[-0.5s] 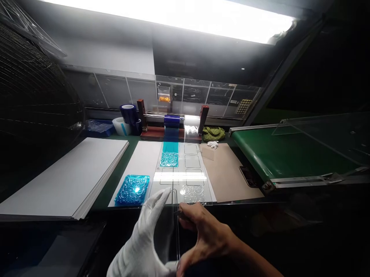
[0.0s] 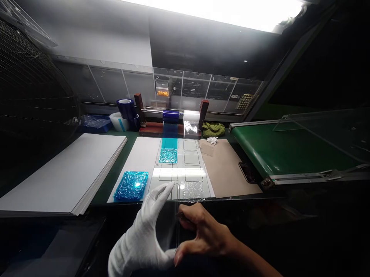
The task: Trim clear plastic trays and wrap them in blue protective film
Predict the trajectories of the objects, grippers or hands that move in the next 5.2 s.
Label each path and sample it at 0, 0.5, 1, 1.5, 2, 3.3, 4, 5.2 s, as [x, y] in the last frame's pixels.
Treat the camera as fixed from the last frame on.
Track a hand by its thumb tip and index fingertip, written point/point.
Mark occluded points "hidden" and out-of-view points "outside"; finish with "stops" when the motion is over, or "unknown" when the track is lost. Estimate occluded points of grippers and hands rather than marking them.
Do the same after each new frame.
trimming knife: [180, 211] [210, 177] [225, 181] stops
clear plastic tray: [169, 222] [137, 197] [165, 191] [179, 190] [193, 171] stops
clear plastic tray: [207, 148] [207, 148] [207, 148] [207, 148] [207, 148] [203, 144] [185, 197] [164, 206]
left hand: [185, 256]/[173, 185] [152, 199]/[134, 180] [154, 190]/[182, 191] [163, 187]/[187, 185] [163, 190]/[174, 191] [159, 182]/[168, 180] [186, 207]/[175, 178] [174, 220]/[172, 191]
right hand: outside/[193, 228] [210, 182]/[208, 179] [198, 183]/[200, 166] [176, 216]/[172, 177] [194, 178]/[190, 159] [200, 141]/[201, 142] [203, 182]/[199, 185] [175, 196]/[175, 202]

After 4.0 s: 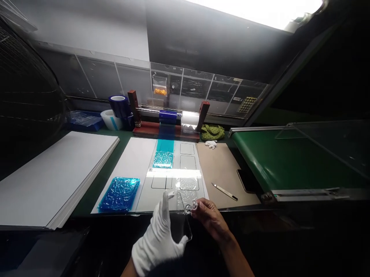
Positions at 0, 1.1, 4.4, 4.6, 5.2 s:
trimming knife: [225, 192] [225, 192] [230, 183] [230, 184] [271, 185]
clear plastic tray: [178, 215] [143, 245] hidden [205, 173] [212, 186]
left hand: [178, 235]/[167, 195] [161, 259]/[162, 217] unknown
right hand: [200, 202]/[194, 204] [165, 222]/[165, 229] [228, 182]/[225, 180] [224, 172]/[220, 172] [261, 187]/[246, 196]

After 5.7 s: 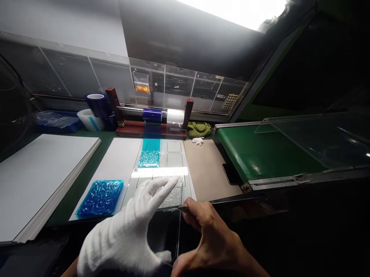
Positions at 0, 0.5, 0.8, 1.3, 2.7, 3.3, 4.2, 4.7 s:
trimming knife: [185, 209] [170, 232] [168, 236] [167, 232] [208, 185] stops
clear plastic tray: [165, 222] [157, 244] [158, 243] [157, 235] [161, 201] [175, 197] stops
left hand: [162, 246]/[174, 179] outside/[157, 201] outside/[156, 203] outside/[150, 200] [156, 195]/[137, 175] [163, 182]/[144, 169] [166, 185]/[150, 179] [145, 150]/[140, 150]
right hand: outside/[179, 217] outside/[160, 254] outside/[159, 264] outside/[158, 259] [154, 218]/[160, 184] [179, 165]/[179, 148] [178, 160]/[176, 146] [179, 160]/[181, 147]

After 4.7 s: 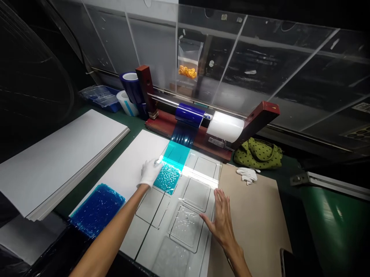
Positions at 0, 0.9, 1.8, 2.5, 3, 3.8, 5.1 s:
trimming knife: [230, 263] [230, 263] [230, 263] [240, 273] [201, 249] [218, 256] outside
clear plastic tray: [173, 262] [173, 262] [173, 262] [173, 262] [173, 262] [173, 262] [163, 263]
blue protective film roll: [190, 115] [187, 116] [180, 125] [189, 115] stops
left hand: [163, 165]/[159, 161] [143, 190]/[144, 188] outside outside/[112, 259] [147, 253]/[162, 239] [156, 253]/[155, 242] [153, 273]/[154, 265]
right hand: [203, 210]/[215, 191] [167, 219]/[169, 209] outside outside/[229, 271] [191, 256]/[187, 247] [206, 265]/[200, 266] outside

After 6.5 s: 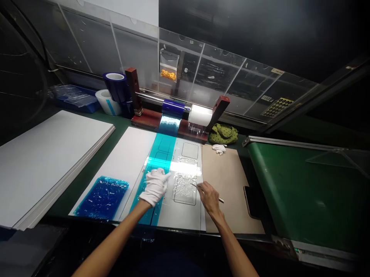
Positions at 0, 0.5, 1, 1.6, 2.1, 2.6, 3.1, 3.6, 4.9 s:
trimming knife: [208, 193] [189, 172] [222, 190] [204, 204] [209, 199] [205, 195] [204, 193] [178, 197] [180, 207]
clear plastic tray: [185, 190] [185, 190] [185, 190] [182, 191] [168, 179] [153, 165] [155, 165] [158, 178] [158, 178]
right hand: [200, 188]/[197, 189] [182, 170]/[181, 175] [215, 186]/[212, 187] [200, 205]/[200, 207] [208, 199]/[208, 202] [205, 194]/[205, 197] [204, 193]/[204, 196] [181, 199]/[172, 194] [182, 207]/[173, 204]

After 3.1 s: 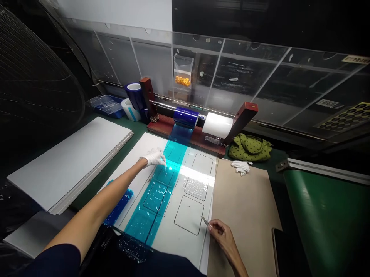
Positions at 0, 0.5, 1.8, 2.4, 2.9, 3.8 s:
trimming knife: [209, 225] [175, 222] [177, 235] [159, 253] [164, 242] [155, 181]
clear plastic tray: [164, 174] [166, 187] stops
clear plastic tray: [143, 225] [145, 222] [143, 227] [105, 201] [109, 202] [109, 202]
left hand: [167, 154]/[166, 148] [133, 208]/[136, 204] [116, 244]/[123, 239] [72, 214]/[82, 206] [79, 207]/[79, 196] [150, 192]/[149, 183]
right hand: [208, 226]/[209, 228] [179, 227]/[170, 216] [179, 236]/[171, 227] [163, 266]/[159, 246] [168, 253]/[163, 234] [157, 181]/[152, 180]

